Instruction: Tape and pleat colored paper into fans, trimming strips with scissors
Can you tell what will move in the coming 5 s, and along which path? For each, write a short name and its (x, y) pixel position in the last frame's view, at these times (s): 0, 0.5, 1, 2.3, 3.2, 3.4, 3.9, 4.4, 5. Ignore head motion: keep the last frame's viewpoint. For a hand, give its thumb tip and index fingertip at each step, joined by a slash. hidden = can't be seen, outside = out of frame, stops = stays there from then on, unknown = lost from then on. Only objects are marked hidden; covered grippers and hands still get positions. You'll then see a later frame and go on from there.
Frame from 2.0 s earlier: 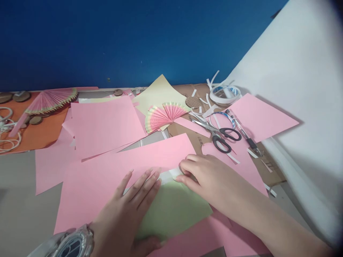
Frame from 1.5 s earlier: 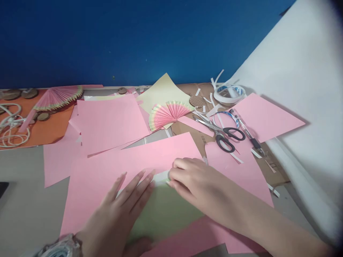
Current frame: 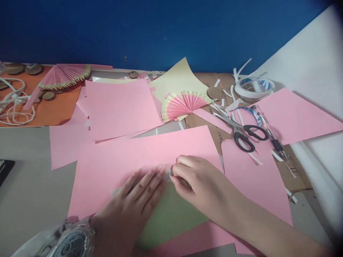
thin white tape roll: hidden hidden hidden hidden (214, 179) (213, 176) (212, 171) (211, 165) (212, 166)
left hand: (154, 208)/(173, 183) (165, 249)/(167, 183) (158, 238)/(164, 186) (165, 242)/(166, 183) (165, 243)/(170, 181) (168, 249)/(170, 182) (169, 246)/(170, 183) (169, 243)/(170, 183) (169, 243)/(170, 183)
right hand: (179, 174)/(186, 185) (179, 174)/(184, 185) (179, 174)/(183, 186) (178, 174)/(181, 185) (179, 175)/(180, 185) (179, 175)/(180, 184) (182, 173)/(184, 183) (186, 174)/(191, 184) (201, 181)/(193, 186)

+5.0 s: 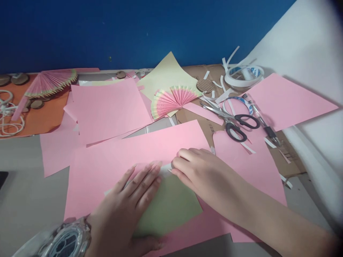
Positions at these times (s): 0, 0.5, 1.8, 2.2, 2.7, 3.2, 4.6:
thin white tape roll: (204, 158) (203, 158) hidden (205, 172) (207, 178) stops
left hand: (164, 237)/(163, 180) (166, 239)/(166, 178) (184, 231)/(175, 176) (186, 233)/(174, 175) (184, 229)/(181, 178) (182, 228)/(183, 179) (184, 232)/(183, 178)
right hand: (194, 174)/(186, 180) (196, 175)/(187, 180) (186, 170)/(193, 176) (187, 167)/(191, 173) (196, 171)/(194, 172) (192, 175)/(196, 183) (192, 166)/(197, 174)

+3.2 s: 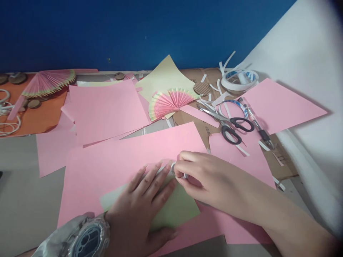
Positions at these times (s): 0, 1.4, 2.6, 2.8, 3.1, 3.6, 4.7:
left hand: (177, 230)/(178, 181) (179, 234)/(178, 180) (177, 230)/(174, 176) (178, 232)/(173, 176) (179, 232)/(172, 176) (181, 238)/(176, 175) (181, 237)/(178, 174)
right hand: (188, 177)/(191, 186) (187, 169)/(192, 177) (188, 170)/(192, 175) (187, 169)/(192, 176) (187, 169)/(190, 175) stops

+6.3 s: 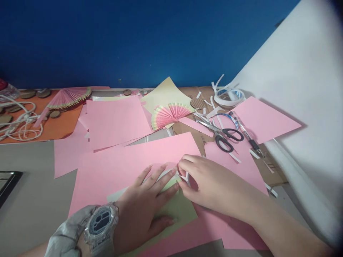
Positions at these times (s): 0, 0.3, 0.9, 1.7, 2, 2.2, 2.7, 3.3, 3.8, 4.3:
light green paper sheet: (154, 208) (154, 208) (154, 208) (140, 215) (143, 210) (146, 209) (150, 192) (156, 185) (155, 188) (159, 185)
thin white tape roll: (200, 186) (199, 187) (198, 187) (195, 184) (192, 186) (194, 181) (179, 159) (178, 153) (180, 152) (172, 143)
left hand: (172, 216)/(183, 185) (172, 217)/(183, 184) (171, 211)/(178, 177) (166, 182)/(156, 188) (164, 182)/(157, 188) (165, 181)/(161, 186) (166, 170)/(159, 176) (163, 163)/(152, 172) (163, 166)/(161, 172) (162, 159)/(157, 167)
right hand: (189, 178)/(191, 183) (188, 174)/(191, 180) (188, 174)/(190, 180) (175, 180)/(178, 168) (178, 195)/(186, 189) (191, 191)/(187, 195) (190, 144)/(196, 160) (196, 140)/(187, 138) (198, 139)/(188, 142) (197, 139)/(192, 124)

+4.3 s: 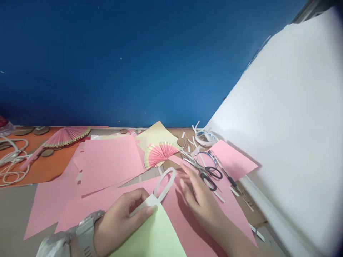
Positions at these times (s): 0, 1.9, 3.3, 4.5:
light green paper sheet: (150, 237) (148, 238) (152, 249) (169, 252)
thin white tape roll: (164, 185) (155, 176) (155, 180) (173, 184)
black-handled scissors: (201, 169) (196, 212) (178, 188) (199, 169)
left hand: (155, 204)/(149, 213) (150, 198)/(145, 211) (158, 206)/(154, 212) (169, 218)/(164, 232)
right hand: (185, 180)/(180, 166) (206, 237)/(195, 237) (177, 203)/(163, 205) (183, 176)/(185, 177)

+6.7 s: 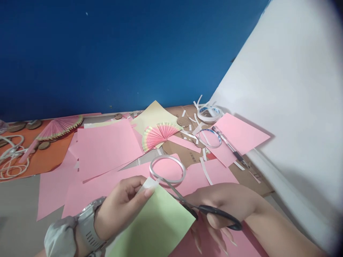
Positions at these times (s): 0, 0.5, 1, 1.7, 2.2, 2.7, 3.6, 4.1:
light green paper sheet: (151, 226) (156, 228) (156, 230) (156, 233) (156, 231) (154, 231) (151, 231) (149, 230)
thin white tape roll: (168, 170) (167, 171) (169, 172) (165, 174) (165, 173) (164, 173) (162, 173) (161, 174)
black-handled scissors: (188, 205) (182, 203) (177, 200) (174, 203) (174, 203) (173, 201) (170, 199) (170, 198)
left hand: (154, 186)/(144, 200) (154, 190)/(145, 207) (159, 192)/(151, 212) (160, 196)/(151, 217) (159, 197)/(151, 216) (158, 196)/(154, 216) (158, 193)/(160, 214) (155, 190)/(160, 214)
right hand: (202, 234)/(195, 238) (191, 231)/(177, 227) (184, 219)/(172, 223) (181, 231)/(171, 222) (181, 226)/(166, 223) unknown

